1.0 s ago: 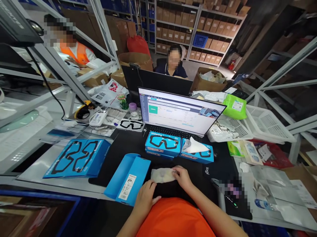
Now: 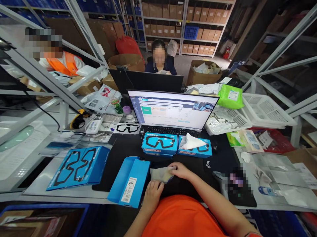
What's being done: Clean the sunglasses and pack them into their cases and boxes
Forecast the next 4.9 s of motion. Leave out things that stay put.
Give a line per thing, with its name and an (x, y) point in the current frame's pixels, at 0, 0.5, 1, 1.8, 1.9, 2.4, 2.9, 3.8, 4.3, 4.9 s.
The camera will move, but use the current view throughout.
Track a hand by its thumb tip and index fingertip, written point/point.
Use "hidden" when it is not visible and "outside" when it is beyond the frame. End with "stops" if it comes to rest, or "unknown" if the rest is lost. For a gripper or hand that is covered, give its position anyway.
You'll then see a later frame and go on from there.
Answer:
spare lens in translucent sleeve: (162, 174) (164, 179) (166, 178) (166, 175) (165, 174) (170, 181) hidden hidden hidden hidden
black zippered sunglasses case: (169, 185) (168, 187) (168, 187) (166, 186) (165, 186) (171, 180) (176, 182) (169, 185) (177, 185) (172, 185)
left hand: (155, 188)/(163, 184) (154, 191)/(159, 181) (157, 193)/(163, 177) (160, 194)/(156, 179) (159, 193)/(158, 181) (164, 191)/(164, 169) (164, 185)/(167, 172) (167, 192)/(172, 174) (163, 193)/(168, 174) (165, 194)/(166, 170)
right hand: (169, 172)/(167, 169) (174, 176)/(170, 178) (175, 175)/(169, 171) (177, 185)/(172, 175) (175, 191)/(170, 175) (179, 191)/(173, 175) (189, 179)/(182, 168) (173, 187)/(175, 189) (191, 184)/(194, 192) (167, 178)/(171, 191)

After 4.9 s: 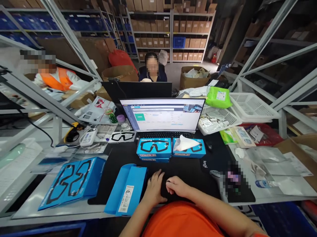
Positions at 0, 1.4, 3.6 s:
black zippered sunglasses case: (169, 187) (171, 198) (170, 199)
left hand: (163, 198)/(163, 173) (161, 221)/(165, 180) (107, 207)/(111, 195)
right hand: (163, 181)/(168, 193) (177, 165)/(170, 163) (177, 197)/(183, 175)

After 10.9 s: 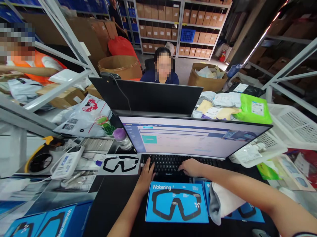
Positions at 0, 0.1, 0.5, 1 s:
right hand: (185, 171)/(178, 170) (184, 172)/(176, 171) (185, 171)/(175, 169) (187, 172)/(175, 176)

